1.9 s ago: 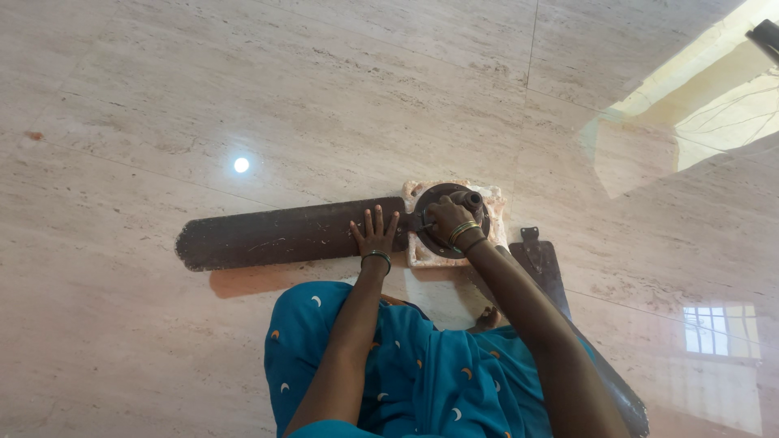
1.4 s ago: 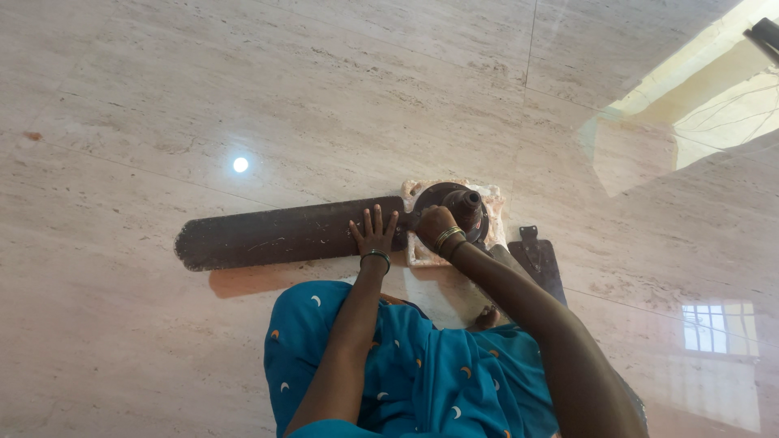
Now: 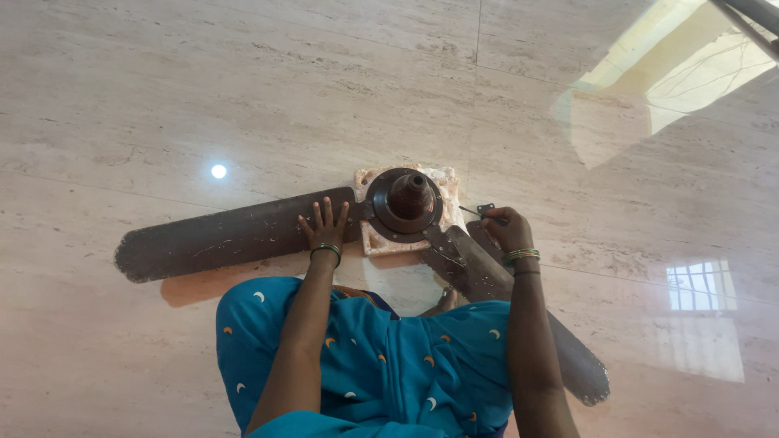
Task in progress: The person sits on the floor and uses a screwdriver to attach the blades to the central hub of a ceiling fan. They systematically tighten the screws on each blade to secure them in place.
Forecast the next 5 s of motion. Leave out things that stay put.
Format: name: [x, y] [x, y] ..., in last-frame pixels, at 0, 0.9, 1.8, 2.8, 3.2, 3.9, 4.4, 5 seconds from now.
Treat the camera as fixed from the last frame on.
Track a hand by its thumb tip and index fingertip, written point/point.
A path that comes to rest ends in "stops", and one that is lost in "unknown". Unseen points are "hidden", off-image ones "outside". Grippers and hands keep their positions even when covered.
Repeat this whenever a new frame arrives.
screwdriver with dark handle: [484, 214] [461, 208] [454, 212] [451, 217] [442, 220] [436, 220] [446, 220] hidden
left hand: [329, 235]/[345, 203] [426, 271]/[432, 249] [413, 284]/[430, 253] [412, 287]/[431, 253] [411, 285]/[433, 252] [411, 284]/[434, 253] [415, 284]/[433, 251] [410, 288]/[430, 254]
right hand: [487, 223]/[491, 217] [464, 211]/[469, 193] [452, 208]/[456, 199] [452, 220]/[450, 208] [447, 224]/[444, 210] [437, 220]/[441, 213] [452, 210]/[455, 210] [431, 228]/[431, 227]

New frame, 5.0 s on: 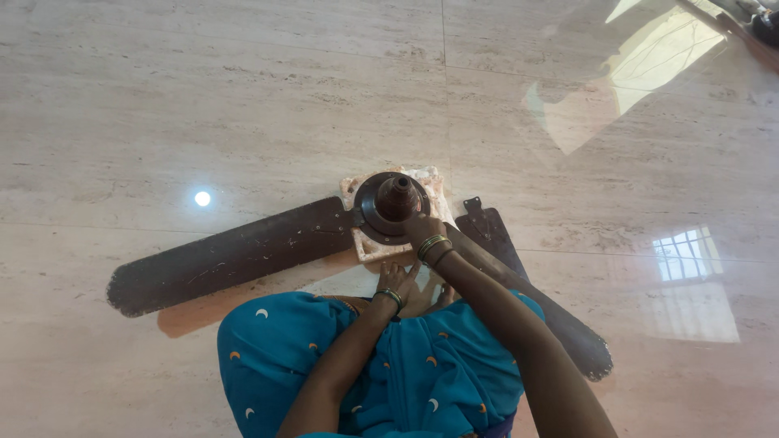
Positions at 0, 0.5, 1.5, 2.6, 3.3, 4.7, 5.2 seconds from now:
screwdriver with dark handle: hidden hidden [458, 203] [443, 210] [441, 210] [441, 207] [456, 206]
right hand: [416, 231]/[415, 230] [404, 241]/[406, 242] [454, 205]/[465, 194] [432, 200]/[449, 204] [431, 200]/[448, 204] [436, 200]/[448, 194] [513, 201]/[512, 198]

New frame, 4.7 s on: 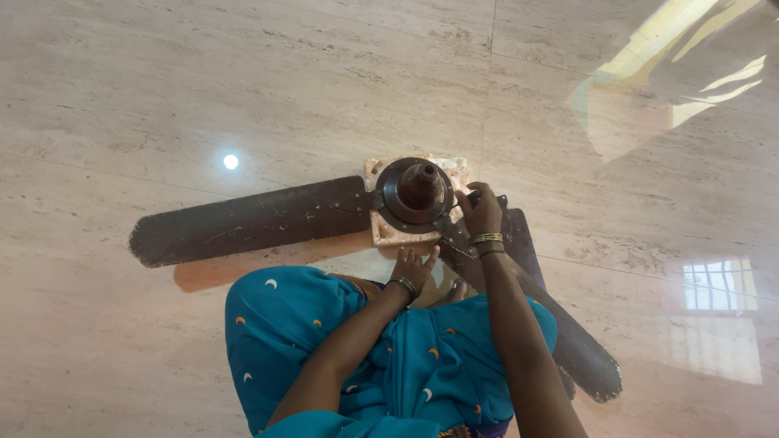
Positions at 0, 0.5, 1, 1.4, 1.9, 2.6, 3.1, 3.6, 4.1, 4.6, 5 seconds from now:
screwdriver with dark handle: [465, 201] [481, 202] [493, 202] [491, 200] [481, 189] [464, 195] [452, 200] [468, 217] [484, 234] stops
loose brown fan blade: [531, 288] [531, 288] [539, 271] [535, 268] [557, 268] [524, 158] [508, 153] [504, 156] [504, 160] [510, 162] [511, 163]
left hand: [421, 278]/[436, 246] [414, 283]/[433, 249] [413, 285]/[432, 248] [411, 286]/[430, 251] [412, 286]/[432, 253] [412, 285]/[433, 251] [415, 266]/[433, 244] [421, 195]/[417, 170] [434, 191]/[425, 172] [434, 194]/[426, 176] [435, 195]/[426, 179]
right hand: [460, 193]/[473, 188] [542, 202]/[541, 198] [481, 204]/[504, 205] [482, 202]/[504, 198] [479, 194]/[493, 171] [465, 197]/[454, 180] [461, 204]/[450, 184] [496, 190]/[497, 198] [492, 188]/[486, 200] [497, 187]/[493, 195] [497, 188]/[495, 197]

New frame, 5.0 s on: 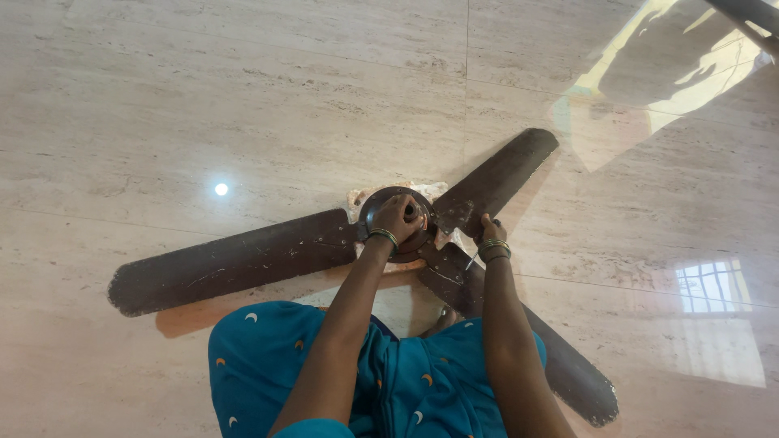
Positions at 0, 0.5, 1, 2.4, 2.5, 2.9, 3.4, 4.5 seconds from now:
loose brown fan blade: [497, 183] [494, 184] [493, 181] [487, 170] [482, 170] stops
brown ceiling fan hub with two attached blades: [397, 225] [396, 232] [396, 237] [397, 248] stops
left hand: [420, 219]/[411, 202] [419, 230]/[410, 213] [420, 236]/[411, 219] [358, 228]/[359, 223] [362, 226]/[363, 221] [361, 221]/[362, 224] [364, 225]/[361, 222] [356, 232]/[363, 224]
right hand: [484, 207]/[482, 216] [480, 211]/[478, 219] [482, 207]/[490, 210] [474, 212]/[480, 200] [471, 212]/[477, 199] stops

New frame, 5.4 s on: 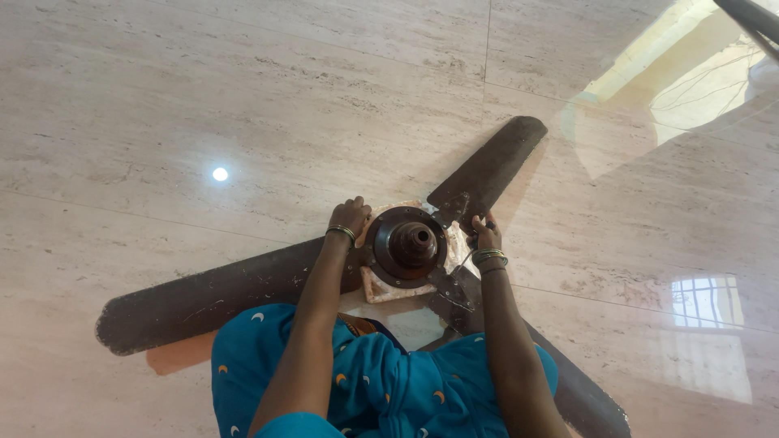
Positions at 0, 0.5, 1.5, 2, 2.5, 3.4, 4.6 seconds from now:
screwdriver with dark handle: [471, 249] [471, 252] [472, 251] [471, 253] [473, 254] [477, 249] [519, 234]
loose brown fan blade: [488, 170] [488, 171] [486, 171] [486, 172] [487, 173] [476, 169] [480, 185]
right hand: [474, 216]/[482, 202] [474, 218]/[482, 203] [473, 219]/[481, 204] [474, 219]/[482, 205] [474, 220]/[481, 205] [483, 213]/[482, 201] [548, 205]/[532, 201]

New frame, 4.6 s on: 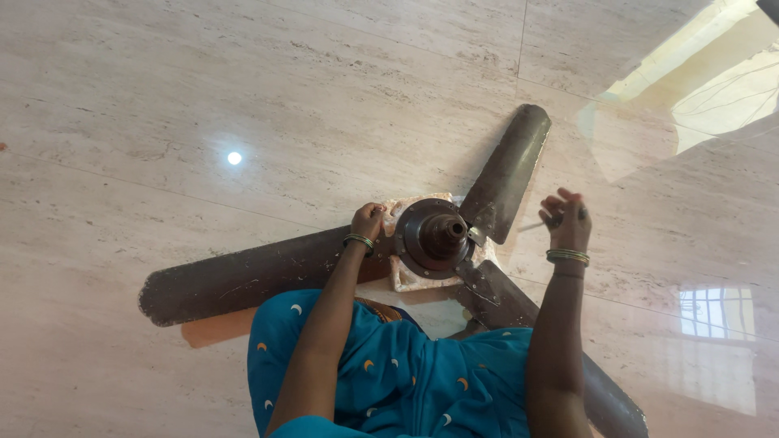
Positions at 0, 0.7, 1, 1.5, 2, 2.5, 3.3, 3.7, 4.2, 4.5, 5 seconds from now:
screwdriver with dark handle: [544, 223] [411, 194] [409, 195] [410, 196] [408, 198] [399, 208] [412, 203] [406, 210] [406, 214] hidden hidden
left hand: [381, 207]/[385, 210] [379, 208]/[378, 206] [380, 208]/[380, 206] [382, 208]/[380, 206] [381, 207]/[380, 206] [380, 207]/[380, 205] [378, 209]/[380, 206] [378, 208]/[381, 205] [390, 211]/[391, 208] [402, 206]/[399, 206] [401, 208]/[399, 207]
right hand: [576, 194]/[559, 191] [400, 198]/[408, 194] [399, 199]/[405, 195] [401, 200]/[407, 197] [400, 200]/[406, 196] [395, 210]/[397, 206] [405, 206]/[409, 201] [401, 212]/[405, 206] [405, 214]/[406, 208] [405, 214]/[406, 207] [409, 209]/[410, 205]

